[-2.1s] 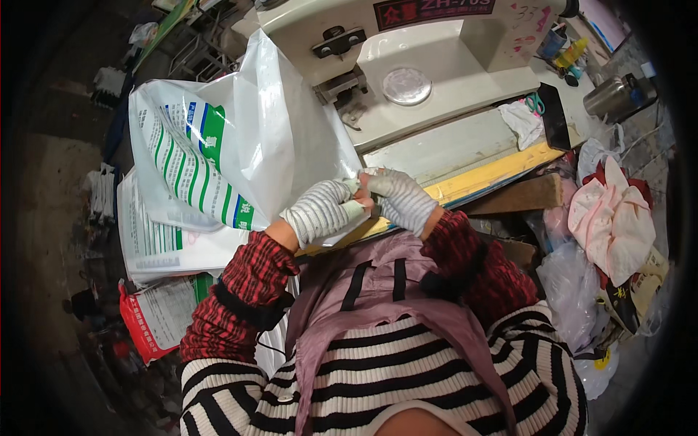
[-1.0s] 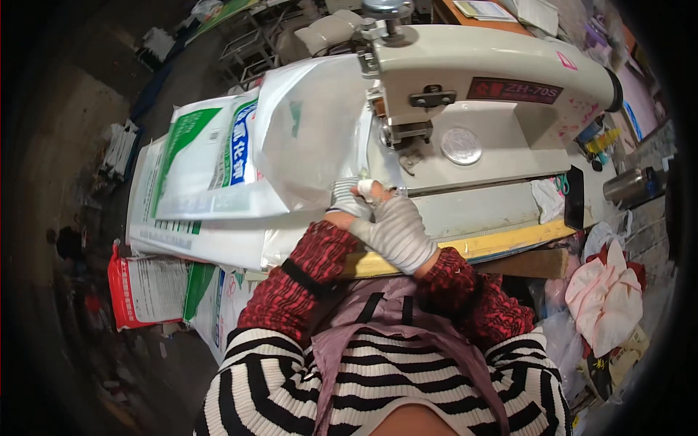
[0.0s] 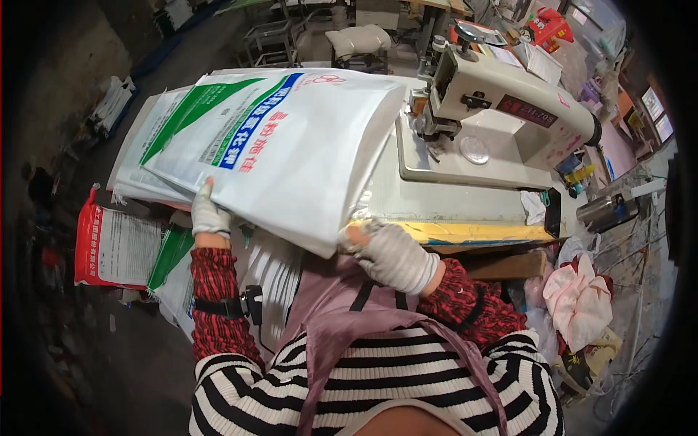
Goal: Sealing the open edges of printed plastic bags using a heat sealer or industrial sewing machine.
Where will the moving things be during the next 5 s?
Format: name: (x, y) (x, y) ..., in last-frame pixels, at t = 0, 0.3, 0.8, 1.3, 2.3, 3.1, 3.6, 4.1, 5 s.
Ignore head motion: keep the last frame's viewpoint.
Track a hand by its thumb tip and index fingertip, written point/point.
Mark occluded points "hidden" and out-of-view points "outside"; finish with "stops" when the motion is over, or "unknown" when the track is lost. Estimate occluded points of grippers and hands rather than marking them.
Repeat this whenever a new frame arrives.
white plastic bag with green and blue print: (262, 142) (261, 152) (267, 161) (248, 184) (180, 296) (213, 275) (208, 241) stops
white plastic bag with green and blue print: (291, 143) (291, 143) (291, 143) (291, 143) (291, 143) (291, 143) (248, 122) (266, 112) (285, 114)
left hand: (210, 179)/(220, 174) (244, 228)/(286, 209) (267, 236)/(276, 231) (252, 289)/(249, 288) (227, 387)/(227, 391) (232, 348)/(225, 354) (327, 154)/(317, 141) (318, 157)/(313, 158) (277, 157)/(273, 167)
right hand: (362, 251)/(353, 239) (312, 254)/(300, 233) (329, 270)/(344, 260) (325, 259)/(327, 255) (259, 269)/(267, 262) (293, 253)/(292, 260) (329, 205)/(330, 212) (329, 146)/(336, 161) (338, 201)/(331, 188)

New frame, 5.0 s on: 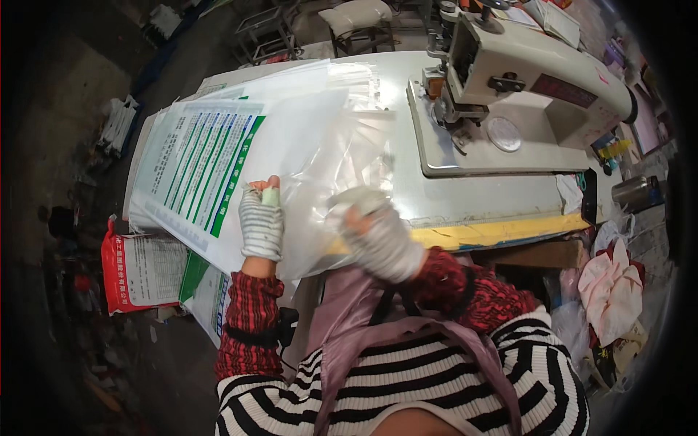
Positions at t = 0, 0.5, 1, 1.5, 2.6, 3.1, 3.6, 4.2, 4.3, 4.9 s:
white plastic bag with green and blue print: (242, 174) (256, 211) (251, 219) (243, 240) (228, 260) (241, 253) (366, 180) (351, 115) (337, 113) (337, 142)
left hand: (274, 178)/(272, 189) (239, 277)/(237, 280) (235, 296)/(235, 292) (239, 354)/(232, 340) (176, 354)/(177, 341) (159, 346)/(167, 337) (336, 69)/(325, 76) (380, 101)/(371, 95) (367, 106)/(358, 100) (419, 258)/(419, 243)
right hand: (347, 225)/(337, 213) (386, 169)/(386, 161) (349, 235)/(345, 237) (334, 166)/(323, 165) (367, 242)/(375, 248) (382, 249)/(379, 250) (429, 290)/(420, 272) (444, 200)/(435, 181) (441, 184)/(432, 169) (433, 172)/(434, 146)

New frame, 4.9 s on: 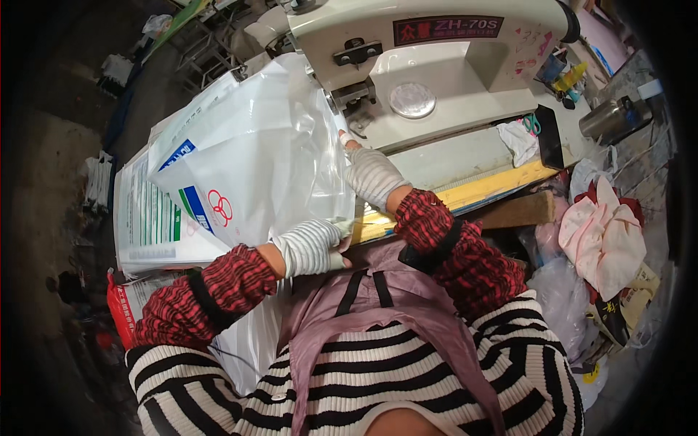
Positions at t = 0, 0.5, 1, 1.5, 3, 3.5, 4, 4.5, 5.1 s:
white plastic bag with green and blue print: (245, 163) (237, 153) (243, 140) (234, 155) (253, 170) (231, 144) (230, 148) (228, 162) (232, 165)
left hand: (342, 255)/(341, 240) (271, 222)/(271, 214) (311, 239)/(309, 219) (324, 258)/(322, 249) (384, 286)/(382, 276) (308, 248)/(319, 238) (305, 143)/(311, 152) (329, 197)/(318, 186) (346, 202)/(342, 203)
right hand: (347, 163)/(347, 136) (351, 163)/(344, 133) (354, 164)/(345, 135) (346, 158)/(342, 147) (354, 189)/(366, 150) (351, 169)/(346, 134) (345, 218)/(340, 206) (349, 236)/(341, 231) (357, 220)/(353, 213)

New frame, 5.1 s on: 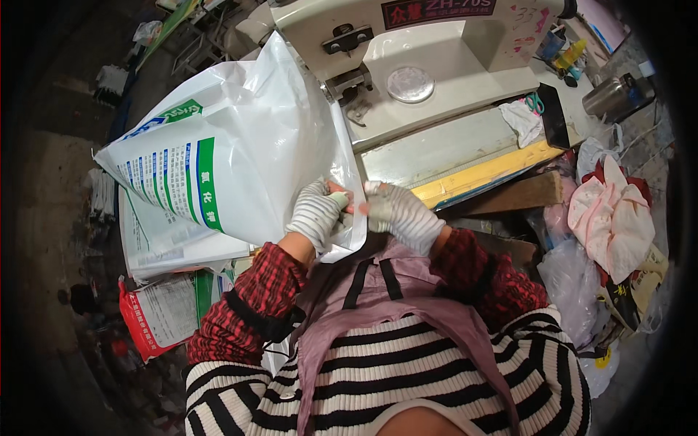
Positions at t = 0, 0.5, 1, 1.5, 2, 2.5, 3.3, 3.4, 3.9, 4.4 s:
white plastic bag with green and blue print: (229, 163) (228, 158) (194, 139) (161, 152) (160, 172) (197, 208) (202, 252) (205, 245) (205, 240) (197, 265)
left hand: (348, 192)/(343, 193) (371, 242)/(356, 229) (356, 190)/(353, 185) (356, 183)/(355, 171) (111, 195)/(115, 193) (158, 277)/(167, 269) (261, 320)/(272, 307) (274, 316)/(283, 305) (275, 328)/(273, 326) (275, 337)/(276, 333)
right hand: (360, 210)/(356, 202) (353, 202)/(359, 198) (347, 166)/(356, 168) (282, 136)/(287, 114) (291, 185)/(273, 167) (321, 315)/(318, 310) (300, 248)/(291, 242) (301, 244)/(292, 239) (303, 177)/(294, 174) (299, 189)/(305, 173)

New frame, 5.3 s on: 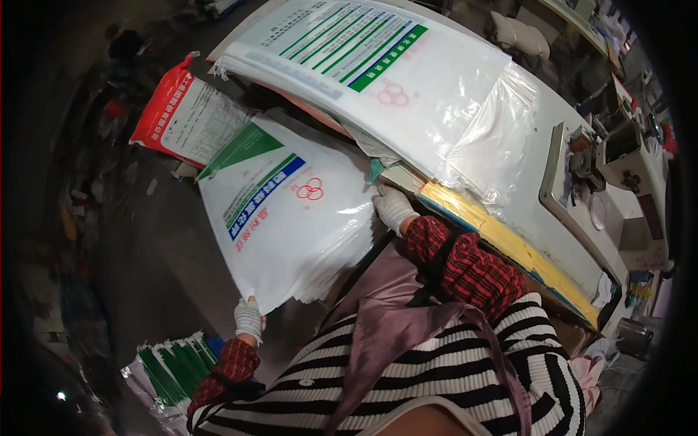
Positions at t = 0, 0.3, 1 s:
white plastic bag with green and blue print: (275, 205) (296, 192) (364, 150)
left hand: (251, 295)/(253, 299) (280, 281)/(274, 283) (443, 135)/(445, 108)
right hand: (375, 195)/(377, 195) (400, 193)/(406, 187) (493, 173)/(485, 175)

